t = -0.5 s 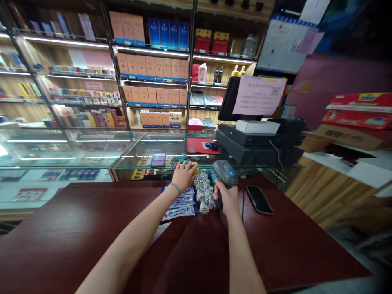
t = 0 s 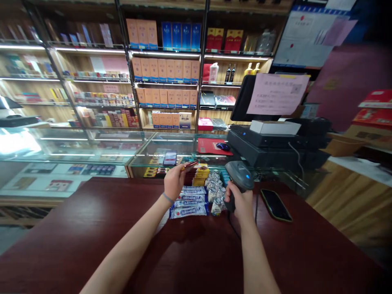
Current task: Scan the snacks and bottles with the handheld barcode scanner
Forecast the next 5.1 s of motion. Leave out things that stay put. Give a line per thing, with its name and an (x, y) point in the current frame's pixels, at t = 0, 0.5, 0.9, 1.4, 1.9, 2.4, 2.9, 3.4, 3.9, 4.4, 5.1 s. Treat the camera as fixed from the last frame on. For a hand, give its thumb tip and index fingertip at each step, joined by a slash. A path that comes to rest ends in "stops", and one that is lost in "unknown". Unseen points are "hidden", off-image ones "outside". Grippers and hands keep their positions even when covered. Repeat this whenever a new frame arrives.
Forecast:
grey handheld barcode scanner: (239, 176) (184, 193) (177, 200) (185, 194) (187, 193) (188, 192) (220, 177) (237, 175) (234, 176) (204, 184) (179, 200)
red and yellow snack packet: (190, 165) (147, 180) (147, 180) (131, 174) (123, 186) (124, 182) stops
red and yellow snack packet: hidden hidden hidden hidden hidden hidden hidden hidden (202, 167) (154, 180) (148, 181)
left hand: (184, 171)/(186, 165) (144, 183)/(141, 184) (143, 184)/(140, 186) (130, 181)/(131, 175) (122, 191)/(129, 187) (129, 188)/(131, 184) (157, 176)/(157, 168) (203, 174)/(206, 167) (195, 172)/(199, 166) (153, 181)/(150, 181) (147, 183)/(145, 182)
right hand: (227, 180)/(230, 192) (179, 204)/(182, 193) (175, 212)/(174, 199) (179, 204)/(182, 196) (181, 202)/(185, 196) (181, 201)/(186, 194) (209, 184)/(213, 196) (226, 179)/(228, 191) (223, 180)/(225, 192) (195, 191)/(198, 191) (177, 211)/(176, 199)

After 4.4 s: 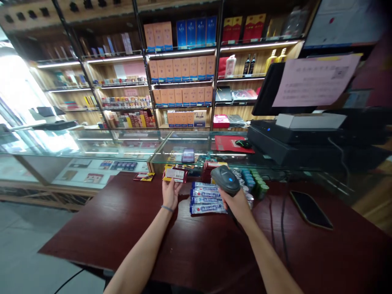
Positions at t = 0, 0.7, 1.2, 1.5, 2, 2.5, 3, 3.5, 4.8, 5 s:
grey handheld barcode scanner: (226, 180) (201, 195) (208, 190) (211, 188) (212, 187) (212, 187) (246, 174) (262, 173) (197, 196) (198, 198)
red and yellow snack packet: (175, 175) (169, 176) (157, 173) (148, 175) (147, 176) stops
left hand: (174, 176)/(171, 176) (168, 178)/(166, 177) (155, 173)/(155, 172) (144, 177)/(148, 173) (147, 180)/(149, 178) (149, 182)/(149, 176) (178, 172)/(180, 166) (226, 175)/(230, 167) (164, 179)/(162, 180) (164, 179)/(162, 180)
right hand: (217, 188)/(220, 188) (199, 206)/(197, 195) (203, 199)/(205, 188) (205, 196)/(208, 191) (207, 195)/(209, 190) (206, 194)/(209, 187) (234, 179)/(237, 190) (250, 176)/(251, 183) (196, 208)/(197, 191) (196, 207)/(195, 197)

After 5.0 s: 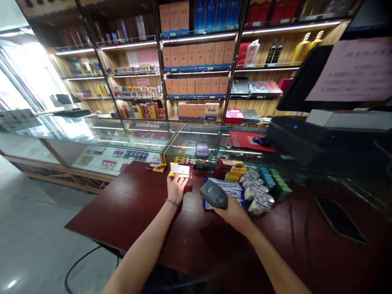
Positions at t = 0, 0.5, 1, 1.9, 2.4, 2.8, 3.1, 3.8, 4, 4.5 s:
grey handheld barcode scanner: (214, 195) (219, 190) (225, 187) (228, 186) (231, 185) (270, 176) (290, 176) (288, 176) (275, 177) (216, 193)
red and yellow snack packet: (181, 171) (176, 171) (159, 166) (160, 165) (161, 165) (157, 166) stops
red and yellow snack packet: hidden hidden hidden hidden hidden hidden hidden (250, 167) (214, 166) (183, 170)
left hand: (178, 173)/(175, 173) (173, 171)/(170, 173) (155, 167)/(158, 165) (158, 171)/(163, 167) (159, 172)/(163, 167) (189, 165)/(191, 159) (229, 171)/(235, 162) (229, 170)/(234, 167) (204, 168)/(202, 165) (181, 173)/(178, 171)
right hand: (212, 204)/(211, 194) (215, 200)/(216, 187) (219, 197)/(222, 190) (221, 195)/(224, 188) (223, 193)/(227, 191) (257, 180)/(260, 194) (274, 178)/(275, 189) (273, 179)/(276, 192) (262, 181)/(263, 192) (214, 203)/(216, 188)

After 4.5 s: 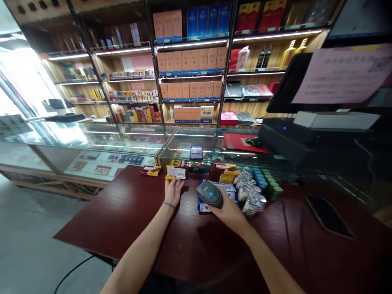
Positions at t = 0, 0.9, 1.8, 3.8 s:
grey handheld barcode scanner: (210, 194) (217, 190) (221, 189) hidden
red and yellow snack packet: (176, 173) (154, 163) (154, 168) (152, 168)
left hand: (176, 176)/(172, 174) (154, 167)/(153, 165) (152, 173)/(157, 170) (215, 169)/(216, 163)
right hand: (208, 205)/(210, 189) (214, 198)/(214, 187) (216, 197)/(218, 185) unknown

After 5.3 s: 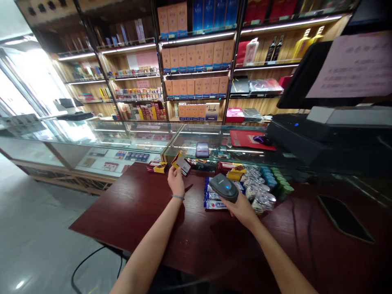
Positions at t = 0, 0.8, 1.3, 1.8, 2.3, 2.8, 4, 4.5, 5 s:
grey handheld barcode scanner: (224, 188) (235, 184) (235, 184) (260, 180) (291, 174) (291, 175) (219, 191) (225, 187) (228, 186)
red and yellow snack packet: (181, 164) (160, 164) (160, 164) (160, 163) (160, 163) (160, 163) (160, 163) (160, 163) hidden
red and yellow snack packet: hidden hidden hidden hidden hidden (239, 167) (185, 170) (172, 156) (160, 164)
left hand: (180, 166)/(177, 165) (158, 170)/(162, 167) (159, 169)/(163, 167) (165, 166)/(166, 162) (231, 174)/(231, 164) (233, 173)/(240, 169) (184, 173)/(180, 172) (172, 164)/(170, 161) (156, 170)/(162, 165)
right hand: (220, 197)/(221, 186) (225, 191)/(228, 183) (226, 190)/(229, 183) unknown

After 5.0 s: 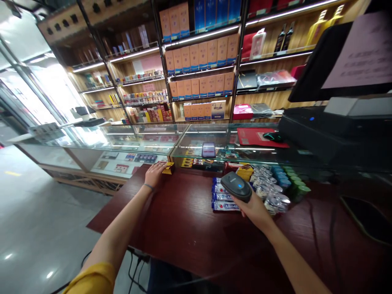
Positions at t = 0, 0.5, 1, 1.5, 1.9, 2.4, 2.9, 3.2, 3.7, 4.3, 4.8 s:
grey handheld barcode scanner: (236, 187) (237, 187) (236, 187) (243, 183) (259, 179) (302, 175) (301, 176) (297, 176) (259, 181) (222, 197) (225, 196)
red and yellow snack packet: hidden hidden hidden hidden hidden hidden (247, 167) (241, 164) (191, 171) (186, 172) (187, 173)
left hand: (163, 171)/(168, 166) (165, 170)/(171, 166) (167, 169)/(170, 166) (166, 165)/(169, 160) (192, 168)/(194, 163) (242, 177)/(250, 166) (241, 175)/(250, 169) (233, 172)/(238, 164) (191, 174)/(186, 174) (187, 175)/(183, 175) (186, 175)/(183, 175)
right hand: (231, 196)/(233, 186) (230, 196)/(233, 186) (231, 195)/(233, 185) (235, 192)/(237, 186) (248, 186)/(253, 194) (283, 179)/(288, 193) (283, 180)/(288, 193) (279, 180)/(284, 191) (246, 187)/(252, 198) (221, 207)/(220, 191) (223, 207)/(222, 193)

